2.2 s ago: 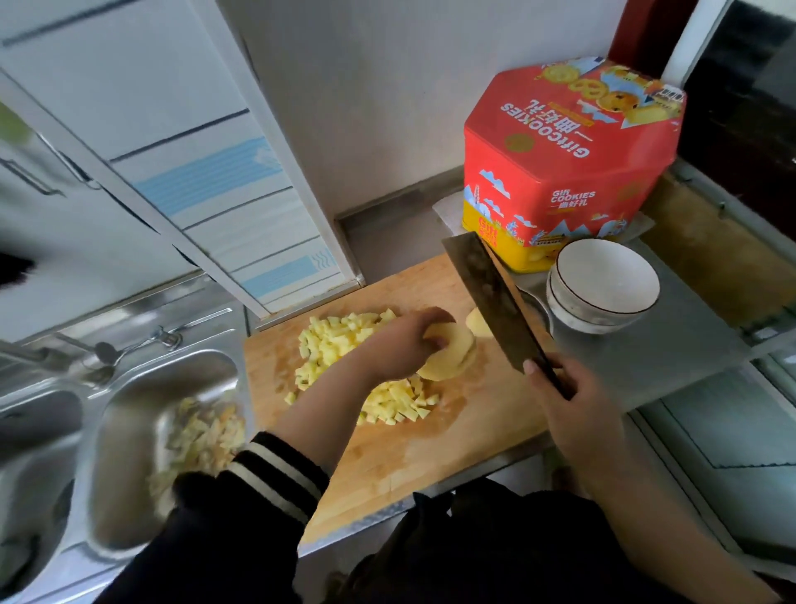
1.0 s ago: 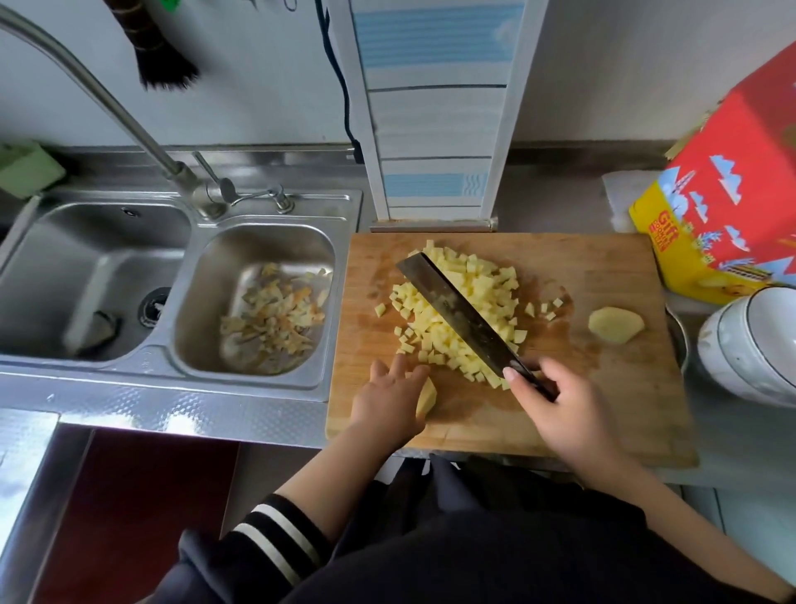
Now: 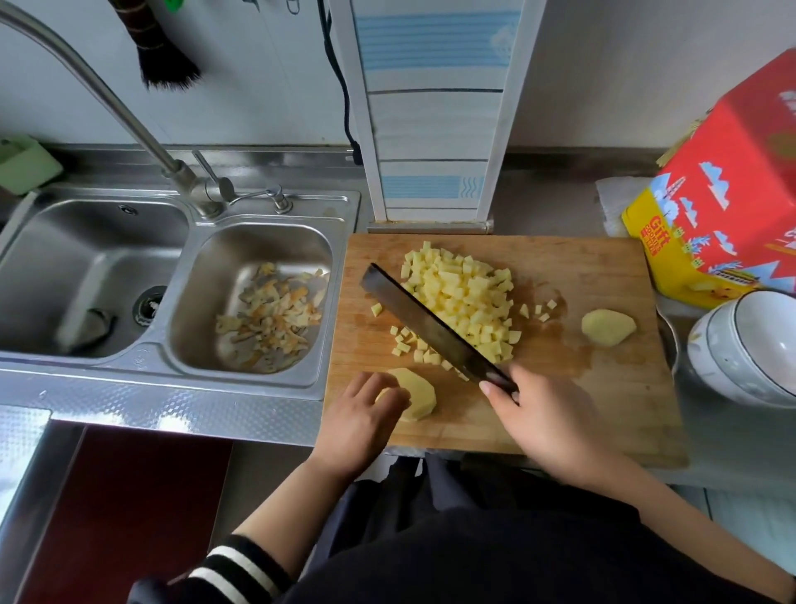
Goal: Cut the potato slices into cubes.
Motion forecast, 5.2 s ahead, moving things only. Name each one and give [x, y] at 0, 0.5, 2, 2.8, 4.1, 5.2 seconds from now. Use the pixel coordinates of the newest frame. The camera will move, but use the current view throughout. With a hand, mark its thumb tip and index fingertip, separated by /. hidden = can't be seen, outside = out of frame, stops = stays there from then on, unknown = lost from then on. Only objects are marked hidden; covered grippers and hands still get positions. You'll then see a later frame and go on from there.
dark steel cleaver: [429, 326] [409, 377] [430, 386] [407, 375] [407, 382] [418, 383]
left hand: [404, 400]/[402, 390] [410, 393]/[402, 397] [472, 344]/[416, 361] [403, 390]/[401, 381] [392, 398]/[395, 395] [407, 281]/[399, 275]
right hand: [483, 381]/[487, 384] [469, 404]/[483, 413] [490, 409]/[482, 413] [467, 402]/[486, 419] [487, 412]/[488, 427] [459, 410]/[477, 419]

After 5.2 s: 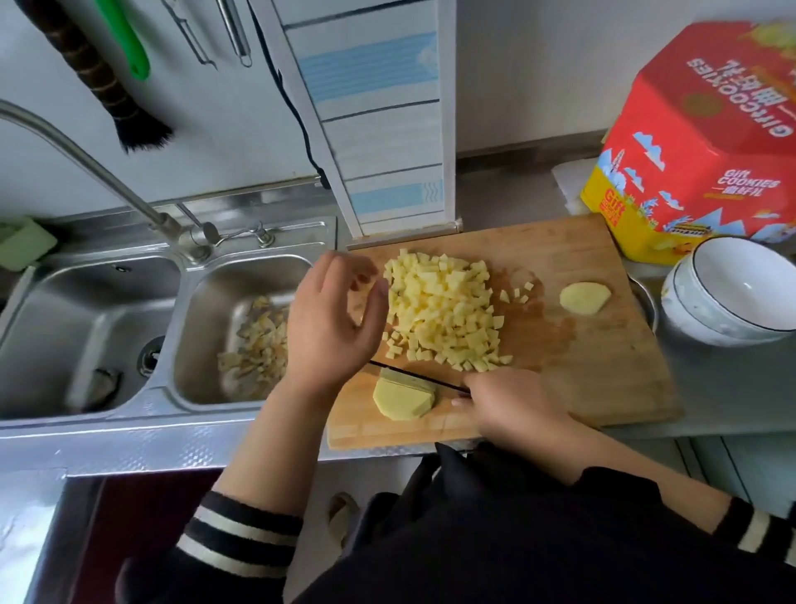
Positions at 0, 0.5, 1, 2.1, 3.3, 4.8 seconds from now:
dark steel cleaver: [410, 376] [395, 382] [398, 385] [417, 392] [395, 395] [425, 403]
left hand: [376, 275]/[368, 272] [410, 427]/[405, 407] [399, 415]/[402, 406] [443, 327]/[411, 375] [398, 413]/[392, 413] [444, 352]/[399, 388]
right hand: [452, 394]/[471, 401] [454, 392]/[483, 406] [478, 397]/[482, 407] [479, 404]/[478, 414] [460, 403]/[477, 416] [489, 415]/[480, 423]

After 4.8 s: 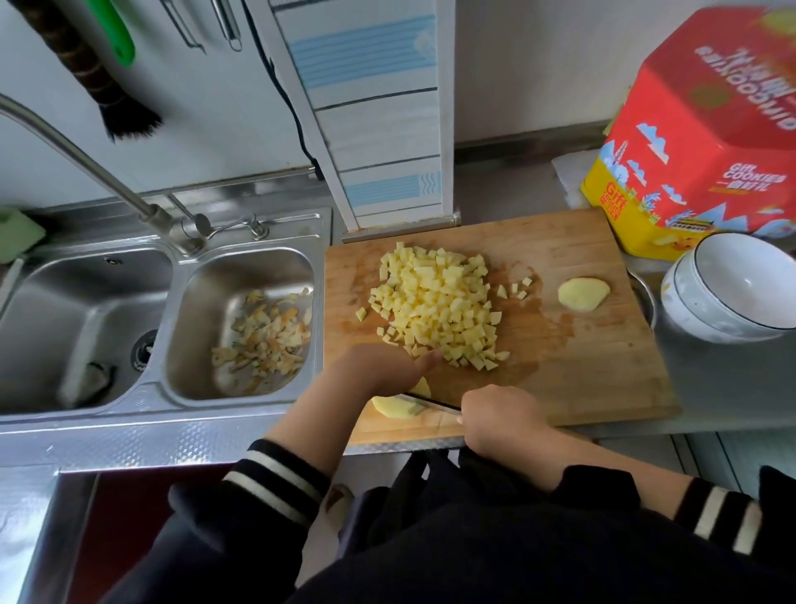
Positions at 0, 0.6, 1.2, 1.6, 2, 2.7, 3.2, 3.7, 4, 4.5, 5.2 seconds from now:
dark steel cleaver: [420, 401] [396, 381] [387, 389] [384, 391] [386, 397] [389, 402] [389, 395] [389, 397] [391, 402] [389, 401] [435, 332]
left hand: [440, 349]/[395, 385] [359, 276]/[357, 280] [391, 417]/[397, 422] [385, 414]/[396, 421] [384, 415]/[396, 422] [387, 413]/[399, 425] [376, 424]/[383, 430] [360, 325]/[370, 347] [430, 361]/[399, 401] [425, 345]/[402, 382] [393, 417]/[421, 356]
right hand: [485, 413]/[476, 421] [445, 398]/[467, 410] [438, 404]/[455, 408] [441, 406]/[462, 414] [466, 412]/[471, 426] [466, 421]/[475, 431] [459, 412]/[472, 426] [457, 414]/[467, 427] [463, 418]/[465, 427] [460, 416]/[467, 426] [470, 376]/[493, 401]

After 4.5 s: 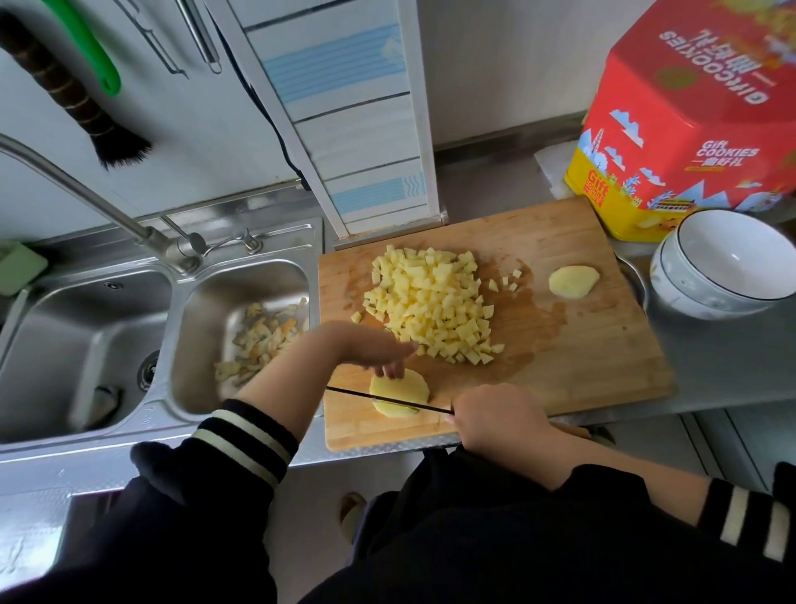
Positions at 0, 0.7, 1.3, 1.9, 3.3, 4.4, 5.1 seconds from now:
dark steel cleaver: [387, 400] [426, 329] [417, 336] [391, 352] [385, 372] [385, 378] [381, 384]
stack of potato slices: [399, 392] [409, 396] [388, 390] [374, 400] [397, 383] stops
left hand: [418, 343]/[399, 381] [393, 416]/[417, 354] [400, 408]/[367, 368] [387, 408]/[346, 386] [405, 404]/[388, 393] [406, 402]/[390, 386] [391, 397]/[388, 390]
right hand: [457, 410]/[465, 420] [464, 369]/[487, 392] [463, 369]/[481, 383] [437, 367]/[455, 379] [465, 389]/[462, 401] [466, 400]/[470, 413] [458, 408]/[463, 415]

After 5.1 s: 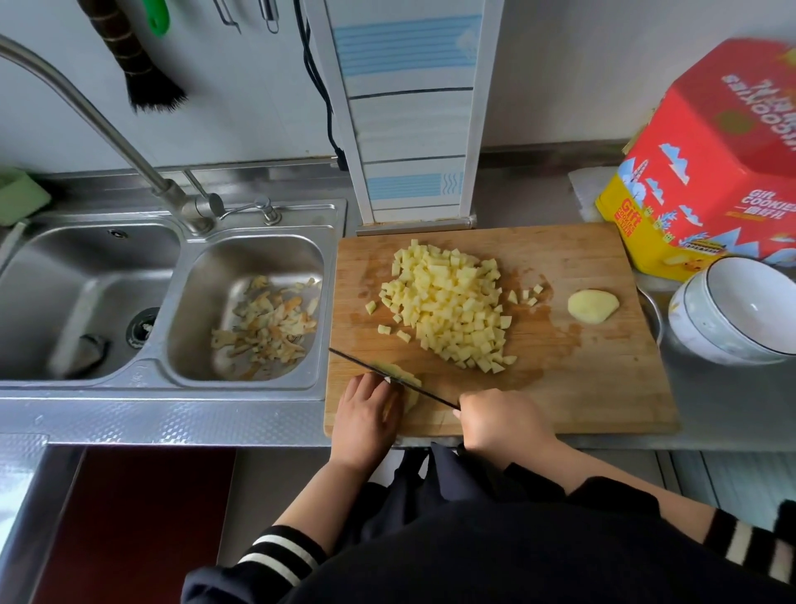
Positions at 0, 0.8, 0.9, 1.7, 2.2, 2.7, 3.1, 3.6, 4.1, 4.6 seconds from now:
dark steel cleaver: [394, 379] [409, 366] [410, 361] [391, 378] [397, 376] [409, 370] [394, 380] [387, 382] [410, 370] [391, 380]
left hand: [399, 393]/[395, 384] [400, 392]/[394, 390] [400, 392]/[395, 390] [392, 395]/[389, 389] [394, 395]/[388, 393] [395, 396]/[391, 394] [394, 396]/[390, 394] [392, 396]/[388, 393] [392, 397]/[389, 395] [388, 402]/[384, 400]
right hand: [468, 414]/[473, 421] [462, 399]/[477, 415] [457, 394]/[475, 411] [465, 416]/[474, 428] [457, 407]/[472, 424] [455, 399]/[477, 417] [459, 410]/[470, 428] [474, 426]/[466, 437] [455, 403]/[472, 416] [446, 414]/[463, 427]

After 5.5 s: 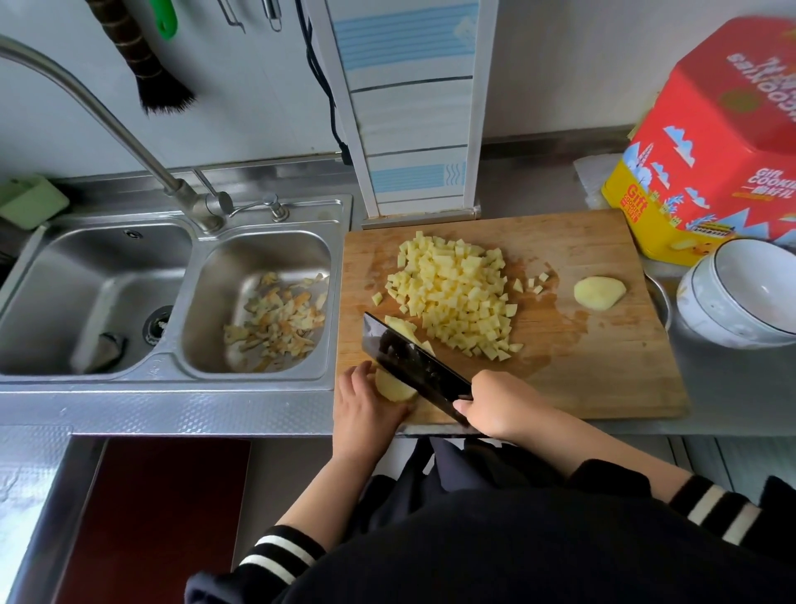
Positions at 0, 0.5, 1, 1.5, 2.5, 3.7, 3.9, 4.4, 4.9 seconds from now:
dark steel cleaver: [417, 366] [427, 349] [428, 339] [415, 354] [420, 344] [426, 353] [447, 319] [466, 300] [500, 262]
stack of potato slices: [394, 384] [403, 381] [422, 375] [416, 367] [415, 373] [415, 373] [427, 339] hidden hidden
pile of diced potato: [454, 294] [454, 294] [454, 294] [454, 294] [454, 294] [454, 294] [454, 294] [445, 280] [462, 290]
left hand: [414, 401]/[367, 363] [424, 389]/[380, 352] [426, 383]/[413, 363] [415, 385]/[413, 380] [407, 386]/[405, 381] [420, 388]/[408, 369] [425, 359]/[416, 346] [454, 340]/[432, 296] [410, 242]/[414, 235]
right hand: [460, 398]/[484, 412] [469, 375]/[492, 393] [472, 371]/[490, 386] [464, 383]/[477, 391] [461, 380]/[480, 396] [463, 383]/[484, 397] [481, 357]/[501, 372] [491, 343]/[505, 359] [521, 297]/[560, 331]

